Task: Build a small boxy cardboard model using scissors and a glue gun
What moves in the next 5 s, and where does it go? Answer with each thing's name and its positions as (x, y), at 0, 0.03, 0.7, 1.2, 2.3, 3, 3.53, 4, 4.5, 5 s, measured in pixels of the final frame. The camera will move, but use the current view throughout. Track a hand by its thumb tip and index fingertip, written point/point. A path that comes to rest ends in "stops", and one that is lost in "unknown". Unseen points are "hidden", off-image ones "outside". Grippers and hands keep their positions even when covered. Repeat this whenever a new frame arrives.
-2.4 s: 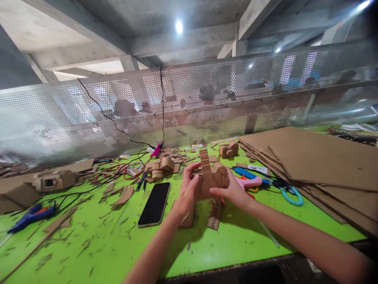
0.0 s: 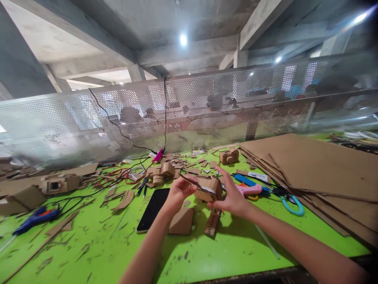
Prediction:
narrow cardboard strip: (195, 184) (195, 184) (203, 190) (205, 190) (206, 188) (206, 191) (206, 181) (209, 181) (199, 176) (199, 178)
left hand: (198, 186)/(194, 184) (199, 187)/(195, 184) (207, 196)/(207, 194) (210, 201)/(212, 197) (211, 197)/(213, 189) (211, 209)/(220, 193) (208, 186)/(205, 185) (210, 191)/(209, 190) (195, 180)/(197, 180) (202, 189)/(202, 177)
right hand: (207, 204)/(215, 169) (208, 204)/(215, 170) (213, 200)/(212, 197) (217, 203)/(212, 204) (216, 197)/(213, 199) (215, 206)/(212, 210) (213, 192)/(213, 193) (210, 193)/(214, 195) (212, 195)/(211, 174) (213, 190)/(212, 173)

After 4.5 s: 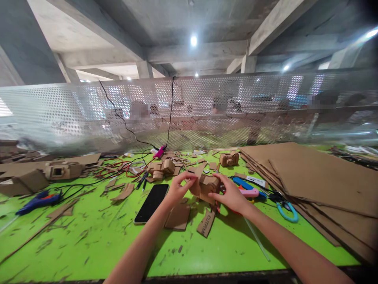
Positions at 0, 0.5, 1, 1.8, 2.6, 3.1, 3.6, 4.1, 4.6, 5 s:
left hand: (195, 179)/(197, 179) (202, 188)/(202, 177) (204, 192)/(203, 179) (200, 187)/(203, 182) (201, 195)/(205, 176) (206, 200)/(208, 179) (204, 198)/(207, 178) (204, 194)/(197, 168) (204, 194)/(198, 170) (204, 195)/(197, 174)
right hand: (210, 195)/(211, 175) (211, 190)/(212, 173) (210, 194)/(211, 174) (210, 193)/(210, 175) (212, 191)/(211, 174) (214, 192)/(213, 173) (215, 191)/(212, 173) (215, 185)/(215, 171) (217, 182)/(214, 172) (216, 186)/(213, 174)

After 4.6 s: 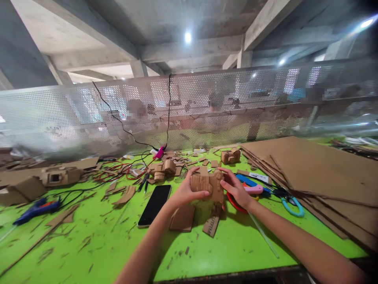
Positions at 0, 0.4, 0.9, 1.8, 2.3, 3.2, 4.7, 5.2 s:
boxy cardboard camera model: (208, 187) (207, 186) (207, 183) (204, 184) (205, 185) (204, 185) (200, 184) (200, 184)
narrow cardboard strip: (204, 177) (203, 177) (205, 173) (209, 177) (211, 180) (213, 182) (211, 182) (197, 177)
left hand: (208, 194)/(199, 169) (207, 195)/(199, 174) (208, 195)/(199, 173) (213, 195)/(201, 174) (209, 194)/(203, 176) (205, 194)/(203, 176) (209, 188)/(210, 193) (200, 179)/(197, 186)
right hand: (220, 181)/(217, 170) (219, 184)/(216, 173) (219, 184)/(216, 169) (216, 190)/(214, 185) (217, 191)/(217, 189) (216, 187)/(217, 184) (215, 187)/(213, 188) (255, 183)/(254, 185)

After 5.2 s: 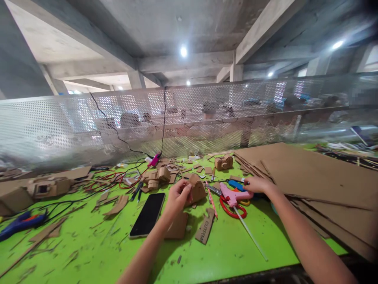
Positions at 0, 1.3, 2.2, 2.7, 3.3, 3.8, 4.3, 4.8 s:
narrow cardboard strip: (190, 183) (185, 180) (187, 176) (189, 175) (187, 180) (196, 189) (207, 199) (205, 198)
red and yellow handled scissors: (229, 202) (225, 200) (218, 191) (218, 193) (219, 186) (221, 194) (228, 190) (228, 190)
left hand: (192, 184)/(190, 192) (185, 179)/(184, 188) (186, 178)/(189, 183) (187, 178)/(190, 184) (188, 178)/(188, 185) (196, 189)/(197, 191) (207, 201)/(206, 203) (207, 203)/(206, 206)
right hand: (247, 188)/(246, 190) (230, 205)/(234, 203) (214, 200)/(210, 190) (216, 202)/(209, 193) (214, 189)/(214, 190) (220, 188)/(222, 188) (211, 200)/(209, 200) (210, 202)/(212, 207)

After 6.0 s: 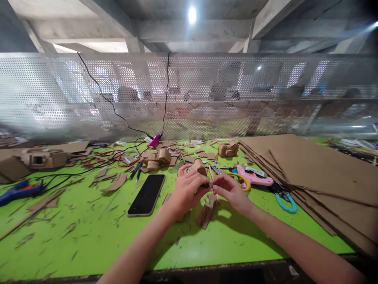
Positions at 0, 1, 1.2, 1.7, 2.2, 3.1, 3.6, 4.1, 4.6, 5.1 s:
boxy cardboard camera model: (194, 171) (194, 171) (194, 171) (194, 171) (195, 176) (197, 177) (200, 176) (201, 177) (206, 184) (206, 184)
narrow cardboard strip: (210, 186) (211, 189) (211, 190) (214, 197) hidden hidden hidden hidden hidden hidden
left hand: (211, 186)/(208, 187) (209, 190)/(207, 191) (210, 190)/(207, 194) (216, 198)/(208, 206) (192, 169)/(186, 180) (190, 169)/(192, 169) (198, 185)/(199, 172) (197, 187)/(199, 173) (208, 193)/(211, 175) (208, 193)/(212, 172)
right hand: (211, 188)/(212, 184) (214, 192)/(207, 189) (213, 193)/(208, 193) (216, 199)/(221, 204) (212, 188)/(210, 189) (210, 194)/(207, 196) (207, 208)/(196, 196) (210, 194)/(204, 191) (212, 192)/(208, 180) (214, 190)/(211, 179)

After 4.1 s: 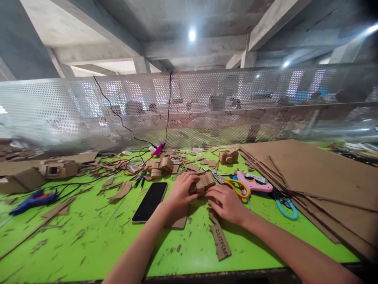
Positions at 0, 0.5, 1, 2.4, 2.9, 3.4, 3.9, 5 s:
boxy cardboard camera model: (202, 184) (206, 191) (207, 190) (201, 179) (198, 175) (191, 183) (194, 188) (196, 187)
red and yellow handled scissors: (233, 186) (233, 186) (233, 186) (228, 189) (234, 169) (233, 193) (231, 195) (229, 189)
left hand: (198, 194)/(200, 180) (208, 200)/(211, 182) (208, 199)/(211, 179) (202, 191)/(192, 173) (198, 189)/(191, 165) (188, 195)/(190, 168) (191, 202)/(196, 173) (190, 202)/(195, 174)
right hand: (210, 201)/(205, 198) (212, 199)/(208, 187) (214, 196)/(211, 186) (228, 192)/(233, 187) (232, 172)/(231, 168) (232, 195)/(227, 189) (230, 197)/(224, 189) (226, 188)/(227, 186)

